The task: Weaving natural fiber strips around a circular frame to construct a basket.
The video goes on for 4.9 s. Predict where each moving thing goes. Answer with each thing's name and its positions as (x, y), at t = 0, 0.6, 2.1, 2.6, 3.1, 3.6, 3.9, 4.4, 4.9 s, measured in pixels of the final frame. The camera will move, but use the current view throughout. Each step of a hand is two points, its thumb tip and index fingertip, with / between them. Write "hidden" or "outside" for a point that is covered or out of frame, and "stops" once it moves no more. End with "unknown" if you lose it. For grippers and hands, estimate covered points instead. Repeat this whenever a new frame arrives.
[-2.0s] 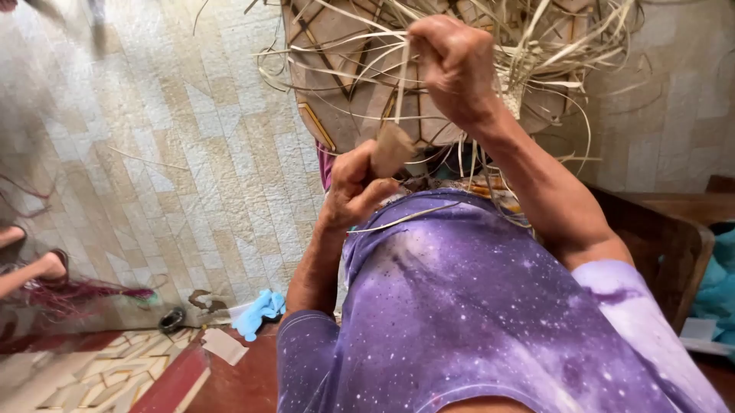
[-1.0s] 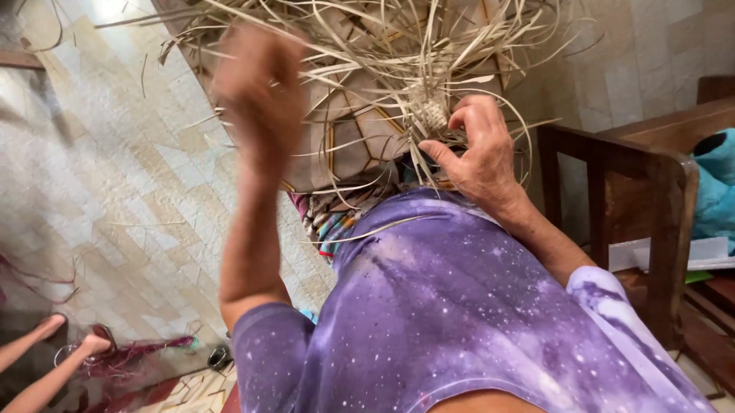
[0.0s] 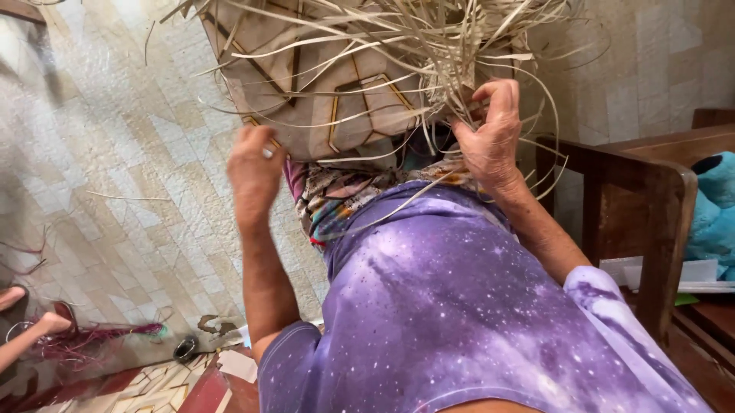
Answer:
partly woven straw basket with loose strips: (448, 86) (434, 91) (435, 80) (436, 82) (447, 91) (460, 72) (457, 70) (440, 85) (431, 89)
left hand: (290, 148)/(281, 137) (298, 185)/(294, 182) (437, 103)/(426, 102) (434, 103)/(426, 106) (438, 95)/(429, 106) (412, 130)/(409, 135) (424, 109)/(417, 99) (417, 107)/(415, 104) (417, 121)/(415, 119)
right hand: (451, 113)/(475, 102) (430, 133)/(445, 122) (444, 107)/(436, 94) (435, 103)/(433, 95) (371, 162)/(369, 160) (468, 103)/(467, 102) (456, 99)/(473, 105) (446, 107)/(458, 105) (444, 111)/(452, 107)

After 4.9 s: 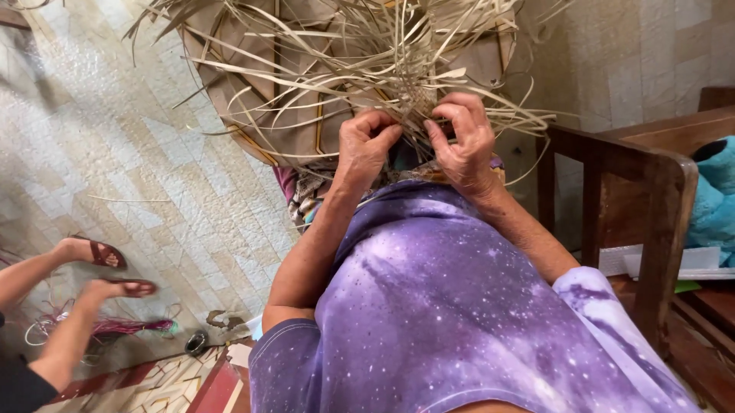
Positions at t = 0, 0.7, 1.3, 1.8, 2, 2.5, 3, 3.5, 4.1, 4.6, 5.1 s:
partly woven straw basket with loose strips: (413, 94) (401, 98) (405, 85) (414, 89) (415, 95) (426, 98) (428, 100) (427, 92) (429, 88) (436, 91) (432, 95)
left hand: (401, 126)/(399, 124) (389, 127)/(387, 120) (394, 125)/(397, 128) (400, 118)/(403, 119) (405, 123)/(408, 120) (415, 121)/(416, 123) (418, 121)/(418, 124) (422, 124)/(418, 129) (424, 119)/(424, 127) (428, 118)/(426, 119) (431, 130)/(424, 124)
right hand: (426, 117)/(435, 113) (410, 120)/(414, 120) (392, 122)/(385, 111) (409, 136)/(411, 137) (409, 142)/(412, 142) (433, 146)/(432, 144) (431, 152)/(432, 146) (436, 126)/(421, 109) (424, 129)/(430, 122) (431, 147)/(438, 138) (441, 134)/(449, 122)

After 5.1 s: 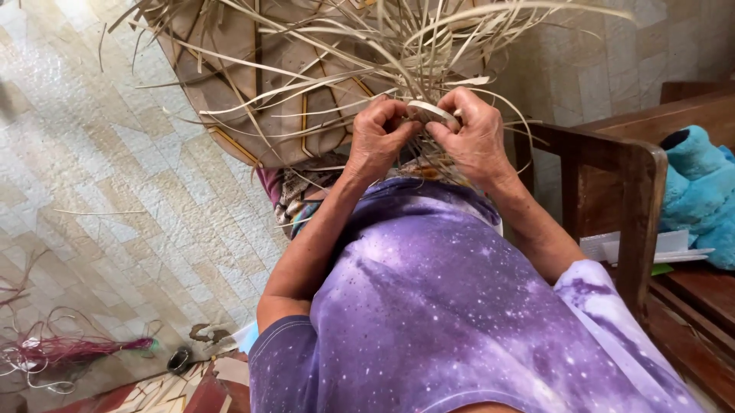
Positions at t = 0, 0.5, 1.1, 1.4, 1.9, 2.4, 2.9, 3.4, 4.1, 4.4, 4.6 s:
left hand: (421, 123)/(413, 117) (419, 112)/(417, 115) (420, 111)/(417, 113) (420, 116)/(420, 114) (415, 113)/(415, 120) (420, 112)/(418, 118) (428, 117)/(426, 118) (424, 111)/(420, 114) (423, 108)/(423, 111) (421, 112)/(425, 102) (416, 112)/(419, 114)
right hand: (430, 126)/(438, 114) (440, 130)/(456, 136) (431, 129)/(448, 143) (420, 107)/(412, 107) (419, 108)/(417, 102) (441, 138)/(449, 120) (449, 137)/(456, 137) (439, 134)/(434, 127) (431, 115)/(425, 109) (423, 99)/(418, 98) (416, 111)/(422, 102)

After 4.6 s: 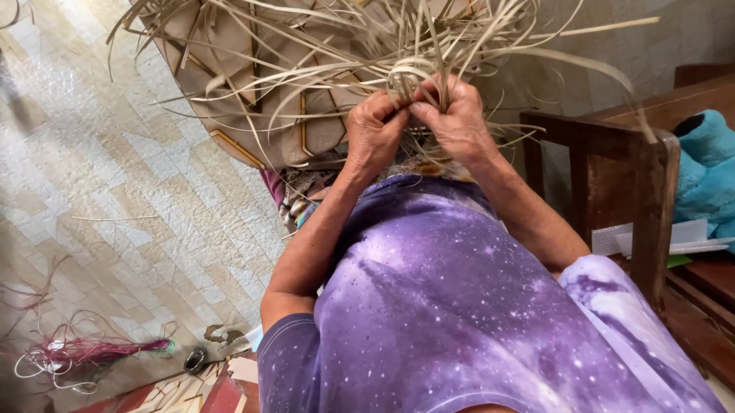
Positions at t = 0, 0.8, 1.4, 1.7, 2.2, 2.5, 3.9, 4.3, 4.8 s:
partly woven straw basket with loose strips: (416, 73) (364, 78) (367, 71) (371, 75) (367, 75) (355, 87) (347, 92) (352, 78) (366, 85)
left hand: (411, 107)/(414, 109) (365, 80)/(366, 81) (367, 86)/(369, 89) (260, 7)/(276, 23) outside/(57, 30) (290, 137)/(283, 135) (338, 117)/(339, 122) (354, 104)/(349, 113) (367, 102)/(362, 115)
right hand: (411, 106)/(416, 97) (599, 97)/(596, 81) (387, 137)/(396, 117) (400, 126)/(409, 133) (390, 131)/(404, 134) (369, 138)/(380, 142) unknown

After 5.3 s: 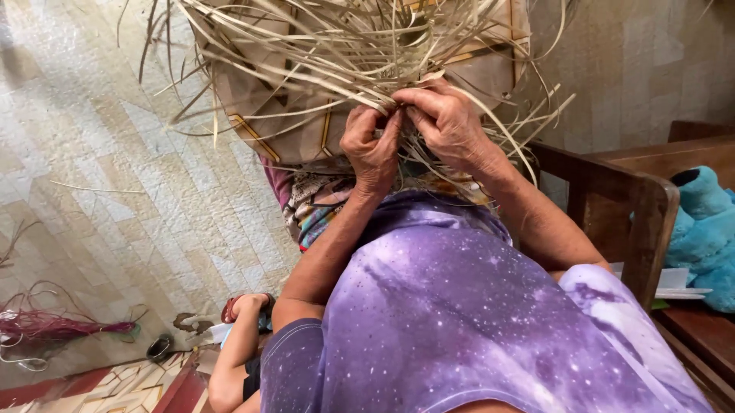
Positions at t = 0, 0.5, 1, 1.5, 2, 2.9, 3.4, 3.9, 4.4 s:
partly woven straw basket with loose strips: (400, 87) (405, 84) (412, 101) (407, 96) (404, 96) (402, 95) (411, 93) (419, 102) (427, 101)
left hand: (398, 107)/(394, 113) (398, 104)/(393, 117) (394, 98)/(386, 128) (386, 130)/(372, 120) (395, 119)/(391, 123) (399, 123)/(402, 114) (401, 121)/(409, 116) (410, 119)/(411, 119) (417, 118)/(417, 118)
right hand: (408, 106)/(394, 96) (395, 118)/(394, 114) (358, 192)/(347, 181) (415, 116)/(434, 101) (412, 117)/(438, 99) (397, 127)/(399, 122) (409, 138)/(410, 138) (426, 139)/(428, 131) (432, 131)/(424, 126)

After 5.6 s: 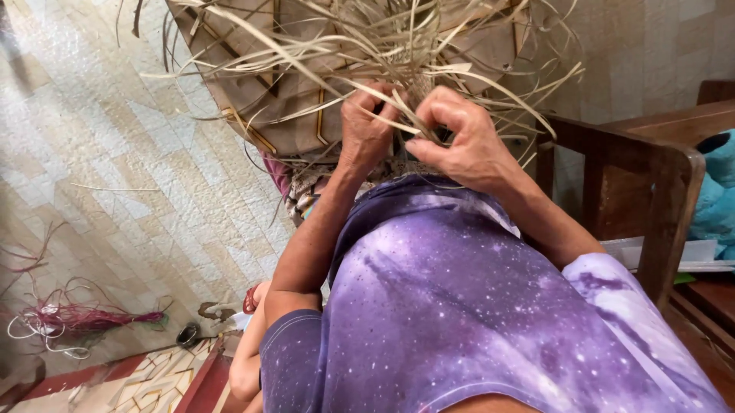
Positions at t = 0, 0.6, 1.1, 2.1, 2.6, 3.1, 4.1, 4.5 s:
partly woven straw basket with loose strips: (413, 78) (420, 81) (414, 75) (415, 77) (419, 85) (420, 84) (411, 75) (400, 69)
left hand: (401, 96)/(393, 108) (410, 98)/(407, 105) (406, 97)/(405, 102) (402, 97)/(402, 104) (408, 102)/(399, 114) (409, 102)/(401, 110) (406, 98)/(404, 104) (402, 96)/(402, 93)
right hand: (413, 141)/(427, 141) (427, 123)/(435, 129) (428, 111)/(411, 100) (413, 116)/(417, 108) (432, 123)/(435, 124) (430, 125)/(428, 122) (420, 86)/(423, 93) (408, 89)/(413, 89)

